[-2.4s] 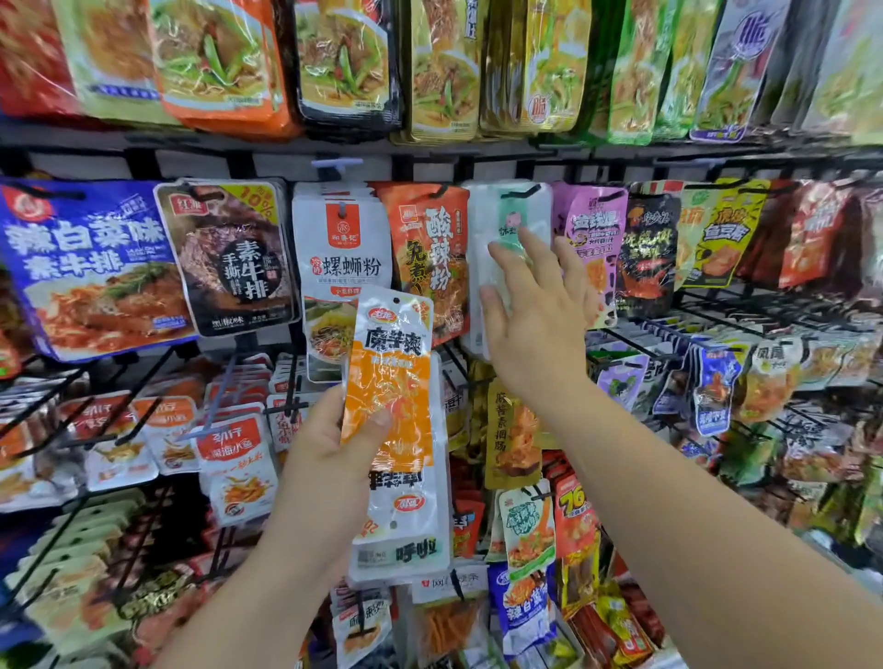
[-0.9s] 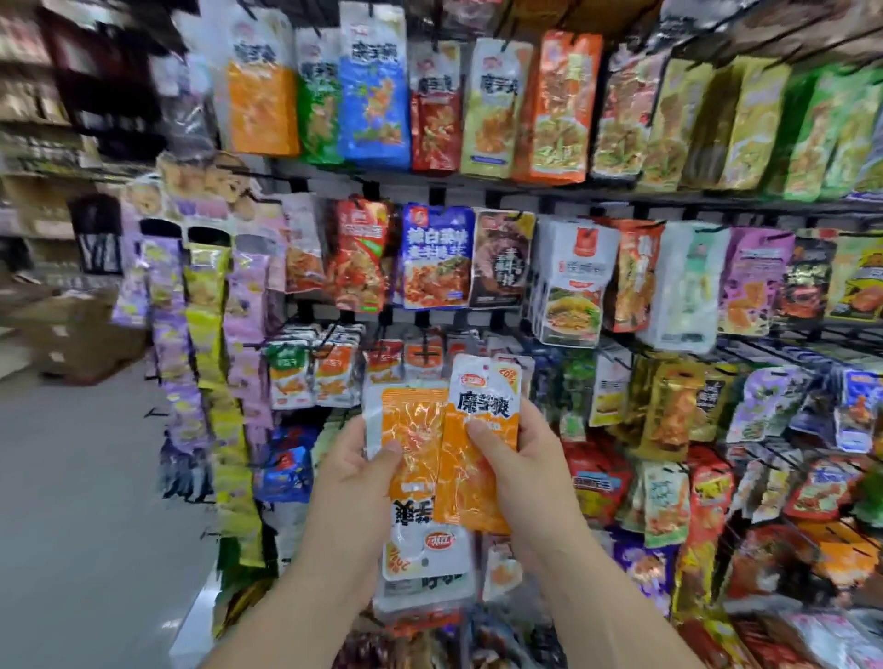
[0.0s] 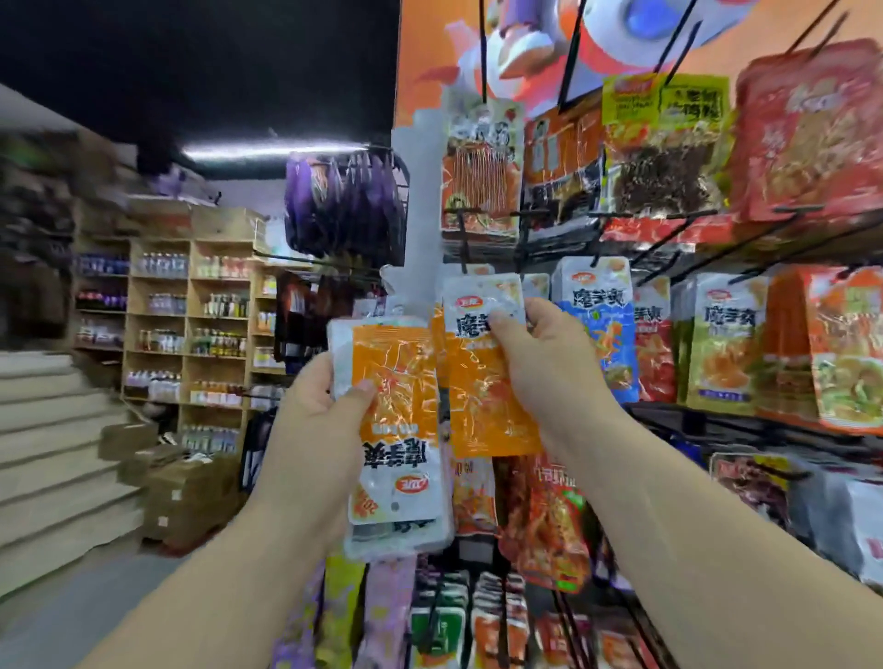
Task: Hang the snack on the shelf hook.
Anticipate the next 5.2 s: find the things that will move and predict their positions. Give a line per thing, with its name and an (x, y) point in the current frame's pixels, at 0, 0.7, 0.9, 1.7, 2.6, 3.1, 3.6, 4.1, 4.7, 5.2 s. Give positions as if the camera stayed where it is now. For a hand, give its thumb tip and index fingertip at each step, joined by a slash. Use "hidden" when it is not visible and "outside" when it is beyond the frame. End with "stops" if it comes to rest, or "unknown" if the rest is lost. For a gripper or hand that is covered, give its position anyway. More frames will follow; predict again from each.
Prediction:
orange and white snack packet: (487, 366) (452, 309) (452, 312) (456, 321) (404, 298) stops
orange and white snack packet: (395, 421) (347, 351) (343, 353) (358, 356) (354, 364) (395, 312) (392, 342) (420, 368) (455, 309) (457, 304)
white and mint green snack packets: (397, 535) (352, 437) (347, 437) (361, 434) (343, 317) (370, 387) (368, 381) (385, 362) (380, 374) (379, 374)
left hand: (370, 376)/(390, 354) (339, 319)/(352, 302) (340, 322)/(351, 310) (353, 326)/(363, 308) (363, 333)/(366, 306) (381, 349)/(375, 317) (378, 329)/(371, 300) (388, 328)/(388, 302) (384, 343)/(384, 317) (382, 344)/(383, 318)
right hand: (491, 308)/(484, 326) (481, 242)/(488, 280) (481, 249)/(490, 274) (480, 257)/(492, 280) (348, 334)/(394, 270) (424, 294)/(456, 288) (406, 339)/(428, 294) (417, 334)/(436, 333) (475, 237)/(490, 267) (456, 238)/(473, 245)

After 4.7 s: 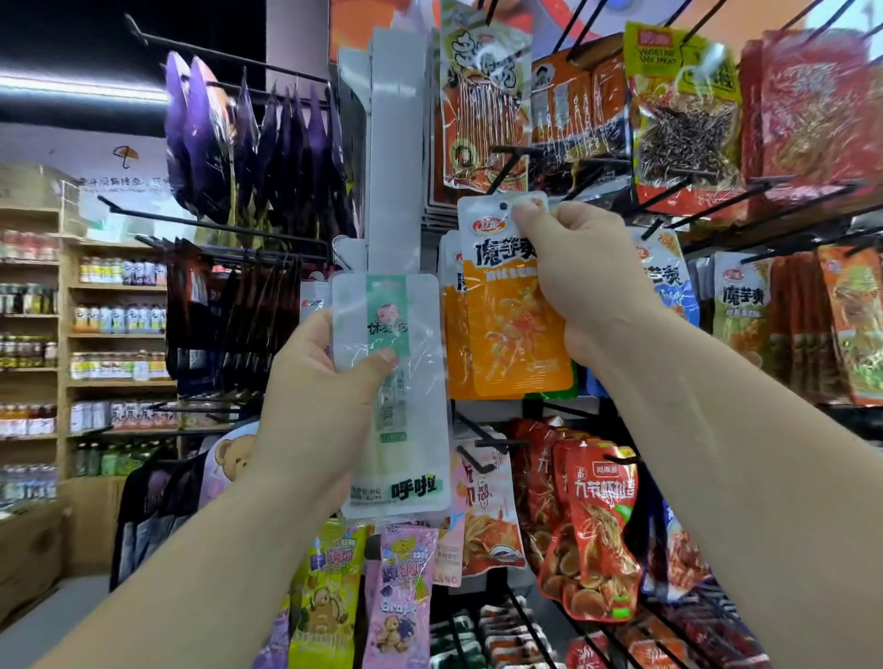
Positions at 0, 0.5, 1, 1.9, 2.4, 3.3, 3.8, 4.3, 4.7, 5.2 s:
orange and white snack packet: (512, 297) (505, 290) (488, 317) (576, 322) (576, 322) hidden hidden hidden hidden hidden
white and mint green snack packets: (392, 396) (389, 395) (375, 394) (412, 518) outside outside outside (865, 505) (839, 501) (816, 509)
left hand: (392, 349)/(394, 311) (389, 351)/(391, 312) (375, 351)/(374, 312) (465, 494)/(463, 427) outside outside outside outside outside outside
right hand: (523, 198)/(559, 238) (501, 198)/(510, 210) (497, 232)/(519, 283) (546, 367)/(551, 380) outside outside outside outside outside outside

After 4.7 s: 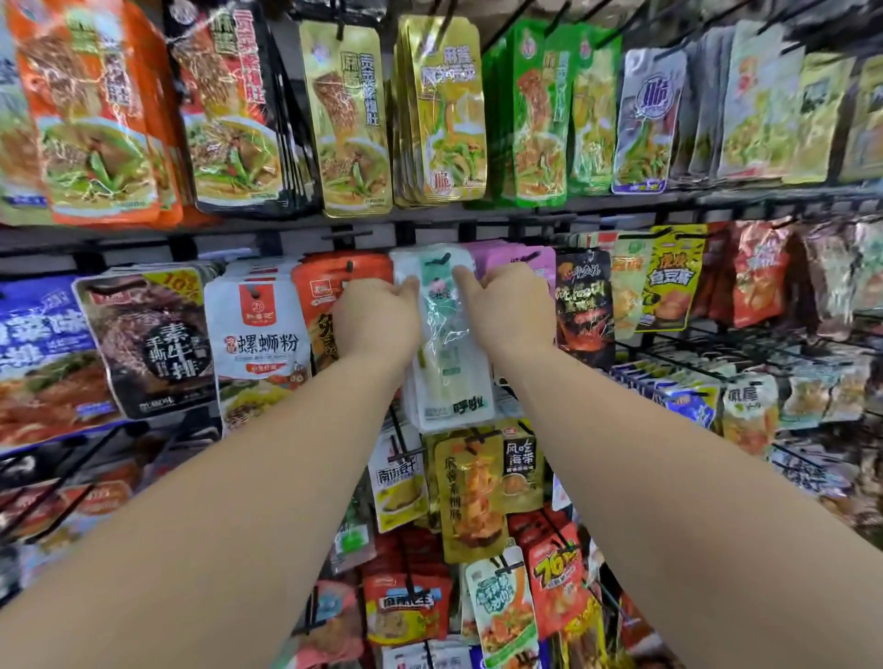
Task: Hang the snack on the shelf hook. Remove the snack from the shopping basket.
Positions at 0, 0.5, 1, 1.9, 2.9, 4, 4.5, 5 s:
white and mint green snack packets: (446, 338) (424, 348) (424, 348) hidden hidden hidden hidden hidden
left hand: (408, 275)/(404, 321) (407, 348)/(388, 349) outside outside outside outside outside outside
right hand: (461, 264)/(481, 311) (500, 341)/(529, 367) outside outside outside outside outside outside

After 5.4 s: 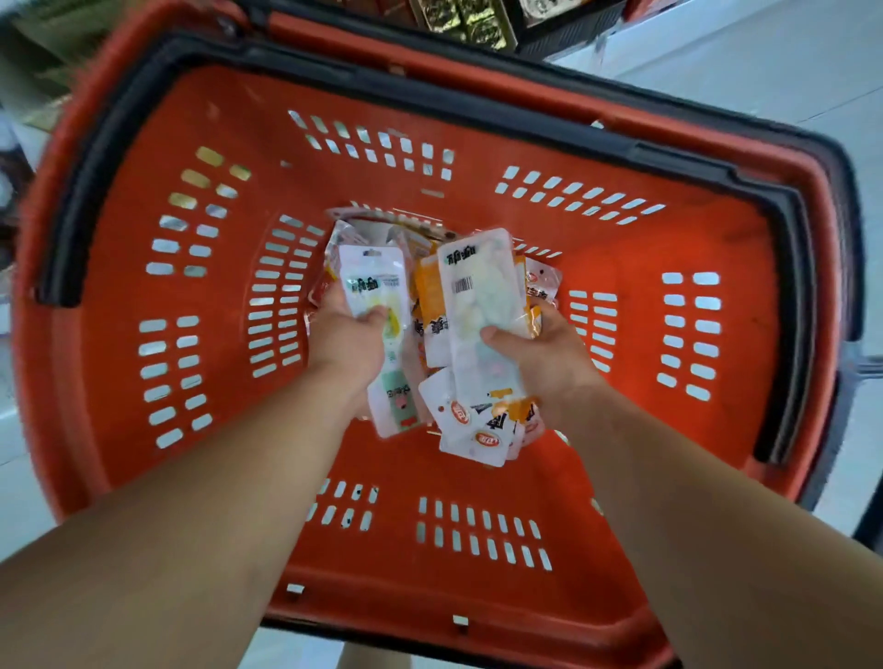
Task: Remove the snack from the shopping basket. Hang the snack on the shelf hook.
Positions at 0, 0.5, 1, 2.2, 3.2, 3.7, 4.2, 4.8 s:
white and mint green snack packet: (382, 338) (401, 282) (370, 270) (346, 294) hidden hidden hidden hidden
bunch of orange and white snack packets: (480, 338) (474, 352) (437, 344) (409, 335) hidden hidden hidden hidden
left hand: (377, 304)/(366, 284) (470, 309)/(430, 280) (426, 314)/(401, 278) (425, 331)/(408, 299) unknown
right hand: (481, 331)/(498, 305) (466, 340)/(480, 322) (499, 319)/(497, 320) (446, 297)/(469, 283) unknown

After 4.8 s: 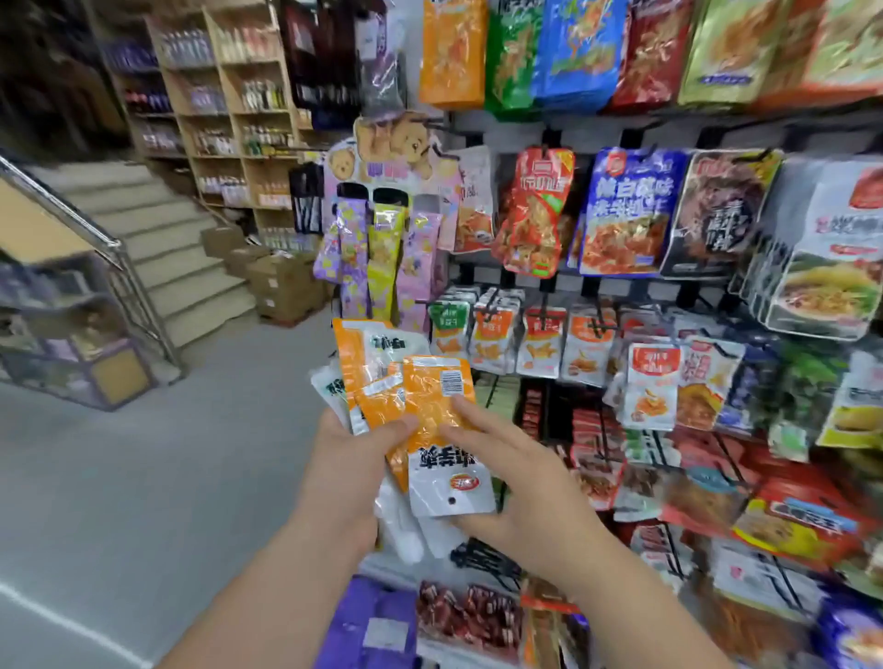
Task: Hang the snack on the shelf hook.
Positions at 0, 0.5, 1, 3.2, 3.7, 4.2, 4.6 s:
white and mint green snack packet: (333, 389) (304, 257) (272, 131) hidden hidden (293, 67) (270, 50)
bunch of orange and white snack packets: (389, 414) (369, 295) (333, 172) hidden hidden (351, 104) (333, 82)
orange and white snack packet: (444, 435) (401, 260) (267, 48) outside outside outside outside
orange and white snack packet: hidden (390, 318) (349, 196) hidden hidden (361, 129) (347, 107)
left hand: (418, 424)/(398, 392) (372, 279)/(358, 256) (335, 156)/(322, 126) unknown
right hand: (443, 510)/(435, 422) (438, 291)/(420, 270) (412, 57)/(402, 61) outside (429, 32)/outside (397, 4)/outside (318, 91)/(349, 6)

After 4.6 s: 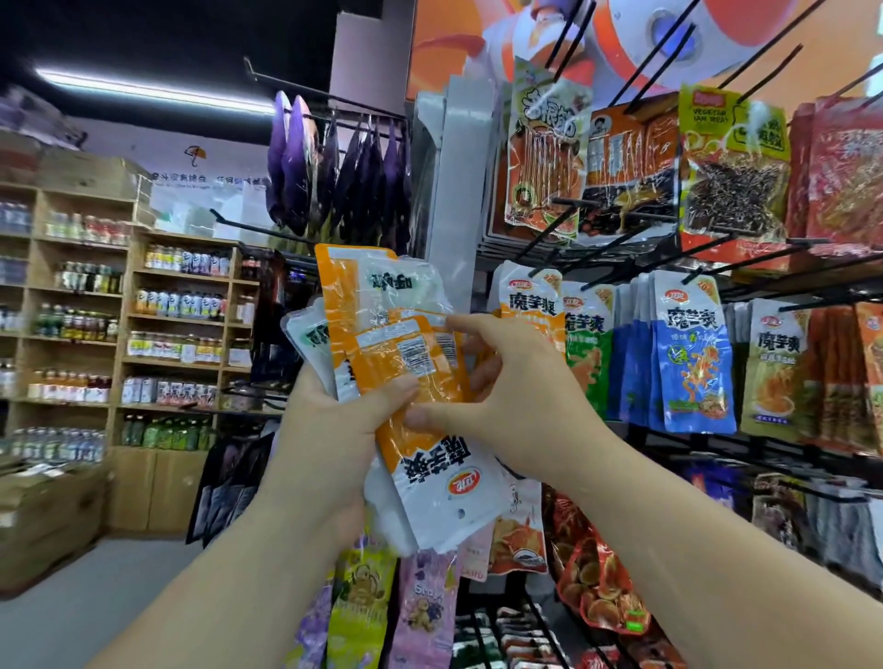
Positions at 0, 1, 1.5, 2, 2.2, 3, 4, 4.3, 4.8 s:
white and mint green snack packet: (312, 342) (263, 338) (278, 351) (318, 340) (321, 340) (329, 332) (335, 338) (339, 342) (338, 345)
bunch of orange and white snack packets: (407, 393) (345, 390) (360, 401) (398, 393) (400, 391) (404, 383) (409, 391) (412, 397) (413, 401)
orange and white snack packet: (430, 430) (391, 370) (461, 335) (576, 325) (557, 319) (559, 321) (532, 339) stops
left hand: (414, 381)/(394, 338) (363, 373)/(342, 339) (374, 389)/(360, 349) (412, 386)/(391, 338) (414, 383)/(396, 339) (420, 386)/(397, 341) (423, 393)/(402, 344) (424, 400)/(406, 350) (426, 403)/(408, 354)
right hand: (402, 414)/(440, 310) (491, 423)/(416, 365) (504, 346)/(475, 330) (590, 257)/(603, 293) (572, 235)/(572, 288) (572, 246)/(595, 275) (542, 280)/(568, 277) (496, 311)/(563, 258) (499, 315)/(566, 256)

